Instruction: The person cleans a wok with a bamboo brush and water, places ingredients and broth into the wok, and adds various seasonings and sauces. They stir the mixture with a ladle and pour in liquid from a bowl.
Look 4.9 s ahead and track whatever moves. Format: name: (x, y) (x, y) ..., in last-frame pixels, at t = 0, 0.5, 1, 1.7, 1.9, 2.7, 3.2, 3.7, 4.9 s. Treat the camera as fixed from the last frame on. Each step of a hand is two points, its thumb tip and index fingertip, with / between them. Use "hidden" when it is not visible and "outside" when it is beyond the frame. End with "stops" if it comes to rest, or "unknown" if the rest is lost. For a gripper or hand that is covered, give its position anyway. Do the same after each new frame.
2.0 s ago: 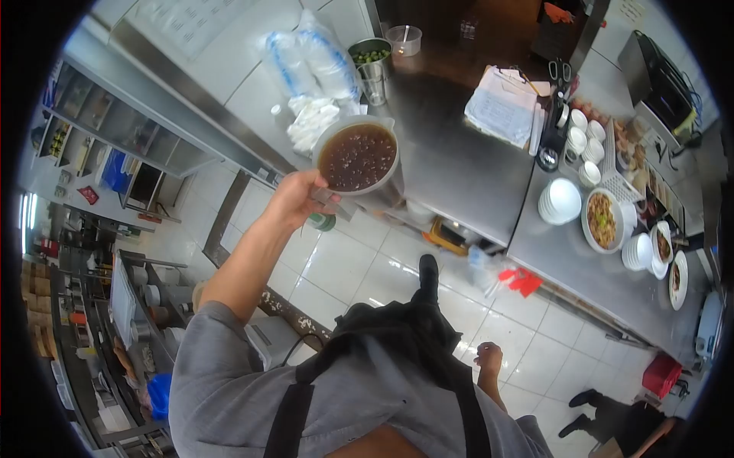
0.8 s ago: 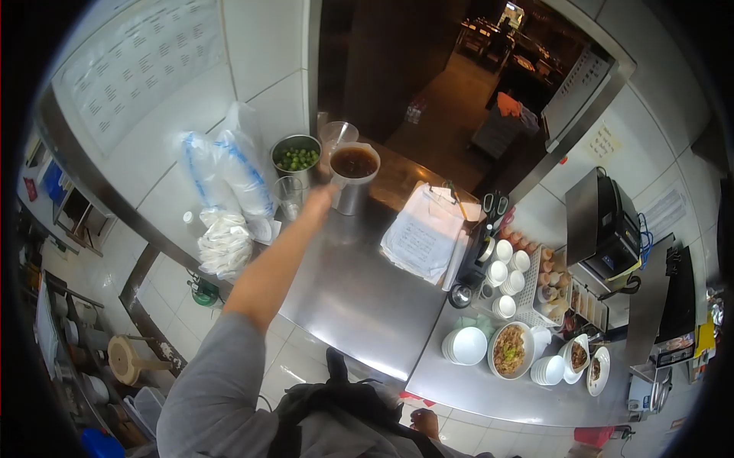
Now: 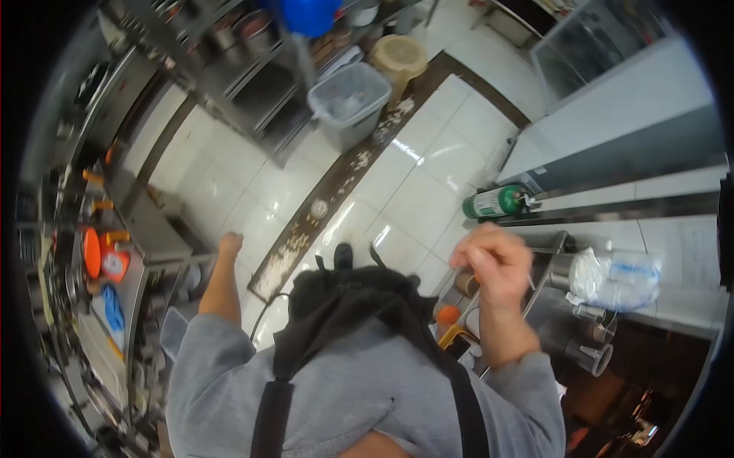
left hand: (241, 237)/(236, 239) (238, 276)/(237, 279) (255, 285)/(259, 290) (137, 152)/(140, 153) (132, 134)/(135, 137) (96, 131)/(99, 131) (99, 169)/(101, 172) (95, 183)/(98, 183) (70, 259)/(73, 262)
right hand: (468, 250)/(462, 252) (290, 75)/(284, 86) (170, 122)/(174, 125) (179, 123)/(183, 121) (170, 109)/(174, 107) (113, 93)/(116, 91) (137, 91)/(138, 90) (81, 157)/(82, 156) (83, 198)/(86, 195)

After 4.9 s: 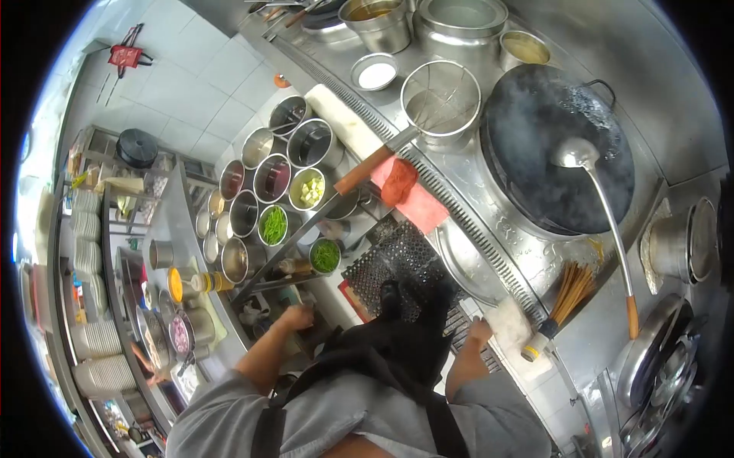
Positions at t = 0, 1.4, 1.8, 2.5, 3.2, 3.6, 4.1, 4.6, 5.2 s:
long steel ladle with wooden handle: (608, 218) (462, 18) (504, 20) (593, 78) (518, 22) (649, 187) (586, 316) (586, 300) (586, 300)
folded dark red cloth: (398, 182) (398, 182) (398, 182) (398, 182) (402, 178) (405, 177) (501, 188) (498, 168) (493, 160)
bamboo wok brush: (560, 309) (560, 309) (560, 309) (560, 309) (560, 309) (560, 309) (560, 309) (565, 306) (597, 117)
left hand: (312, 319)/(312, 314) (355, 148)/(358, 136) (422, 84)/(427, 76) (480, 60)/(487, 56) (400, 188)/(398, 163) (412, 175)/(417, 173) (515, 175)/(513, 178) (508, 172)/(509, 162) (497, 160)/(502, 152)
right hand: (473, 318)/(475, 323) (454, 31)/(458, 33) (506, 21)/(501, 24) (595, 136)/(606, 111) (517, 25)/(515, 27) (630, 256)/(649, 235) (547, 367)/(564, 356) (545, 344)/(557, 339) (602, 132)/(612, 124)

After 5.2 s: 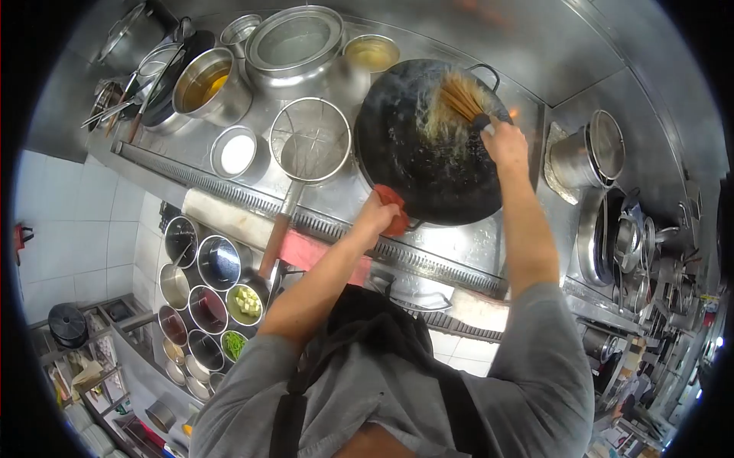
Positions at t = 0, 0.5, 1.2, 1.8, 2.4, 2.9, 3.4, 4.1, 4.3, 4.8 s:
bamboo wok brush: (470, 106) (463, 125) (437, 102) (415, 130) (421, 145) (435, 104) (416, 105) (451, 187) (480, 112) (451, 97)
right hand: (485, 134)/(492, 119) (491, 145)/(491, 130) (449, 143)/(458, 126) (437, 170)/(446, 150) (449, 186)/(452, 160) (447, 147)/(459, 129) (436, 155)/(446, 135) (486, 223)/(486, 198) (491, 153)/(500, 138) (464, 133)/(474, 118)

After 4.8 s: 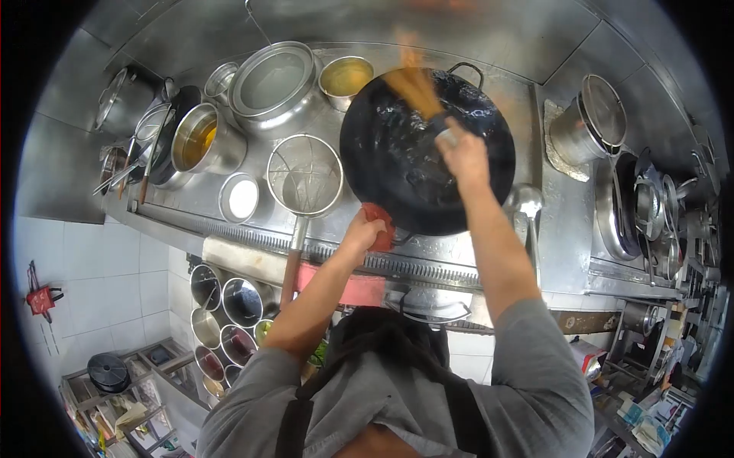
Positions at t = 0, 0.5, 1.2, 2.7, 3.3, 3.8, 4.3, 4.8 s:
long steel ladle with wooden handle: (533, 246) (533, 246) (533, 246) (533, 246) (548, 251) (411, 72) (296, 88) (396, 110)
large black two-handled wok: (428, 151) (425, 151) (429, 171) (434, 169) (435, 158) (417, 159) stops
folded dark red cloth: (380, 227) (379, 227) (349, 246) (397, 255) (395, 248) (335, 272) (323, 289) (331, 281)
bamboo wok brush: (425, 104) (460, 111) (521, 157) (517, 253) (507, 269) stops
left hand: (383, 227)/(385, 214) (383, 228)/(386, 216) (351, 248)/(354, 229) (402, 251)/(402, 242) (394, 235)/(394, 237) (345, 284)/(336, 268) (329, 305)/(319, 284) (340, 287)/(318, 270)
right hand: (443, 140)/(450, 121) (484, 147)/(484, 129) (557, 216)/(563, 192) (527, 313)/(539, 296) (557, 318)/(558, 311) (425, 183)/(431, 161) (287, 99)/(289, 100) (428, 171)/(417, 165)

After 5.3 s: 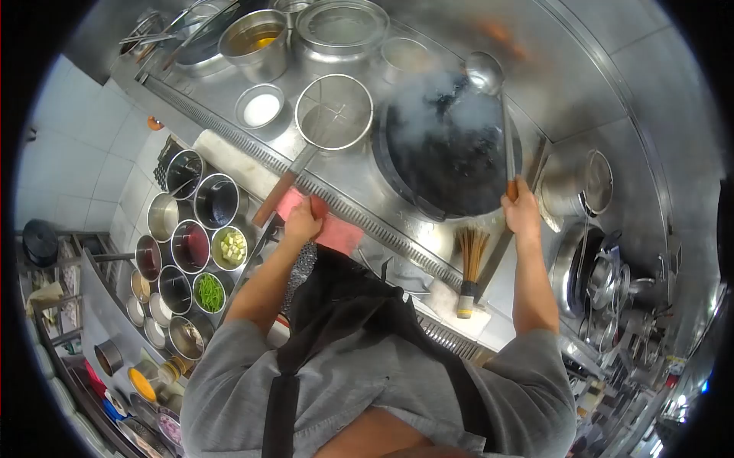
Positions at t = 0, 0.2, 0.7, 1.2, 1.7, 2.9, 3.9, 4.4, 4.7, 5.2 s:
long steel ladle with wooden handle: (506, 132) (452, 57) (313, 30) (429, 67) (568, 173) (549, 170) stops
folded dark red cloth: (317, 208) (316, 207) (314, 206) (315, 207) (314, 207) (420, 205) (388, 163) (384, 156) (385, 162) (385, 162)
bamboo wok brush: (469, 270) (469, 270) (469, 270) (469, 270) (469, 270) (469, 264) (507, 218) (422, 123) (494, 153) (466, 185)
left hand: (320, 217)/(309, 195) (320, 216)/(307, 196) (319, 218)/(307, 194) (318, 215)/(310, 197) (320, 218)/(309, 197) (433, 204)/(428, 195) (392, 169)/(396, 161) (388, 159)/(392, 153) stops
right hand: (505, 195)/(513, 177) (477, 135)/(489, 112) (358, 50)/(359, 52) (494, 153)/(472, 141) (551, 172)/(544, 173) (467, 308)/(481, 296) (531, 268)/(540, 255) (447, 162)/(458, 145) (508, 181)/(518, 169) (494, 211)/(501, 196)

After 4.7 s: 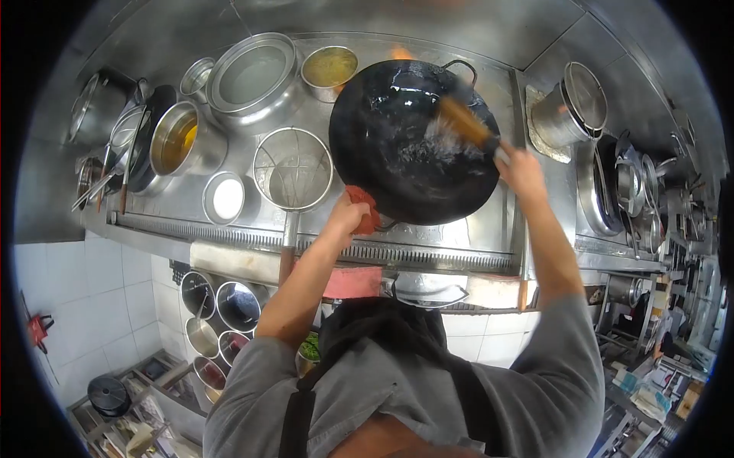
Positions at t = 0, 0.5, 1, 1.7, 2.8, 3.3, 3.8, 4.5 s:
folded dark red cloth: (362, 210) (363, 209) (367, 212) (365, 210) (370, 210) (373, 212) (371, 211) (353, 233)
bamboo wok brush: (470, 127) (457, 179) (387, 104) (438, 97) (412, 86) (427, 97) (459, 95) (531, 170)
left hand: (366, 209)/(368, 197) (368, 211)/(369, 195) (372, 213)/(372, 198) (373, 213)/(374, 201) (376, 212)/(377, 202) (380, 213)/(380, 201) (376, 212)/(378, 201) (357, 236)/(357, 219)
right hand: (497, 160)/(503, 140) (496, 203)/(497, 181) (424, 145)/(431, 123) (460, 137)/(467, 119) (435, 125)/(444, 109) (452, 140)/(458, 120) (482, 138)/(490, 120) (557, 215)/(563, 195)

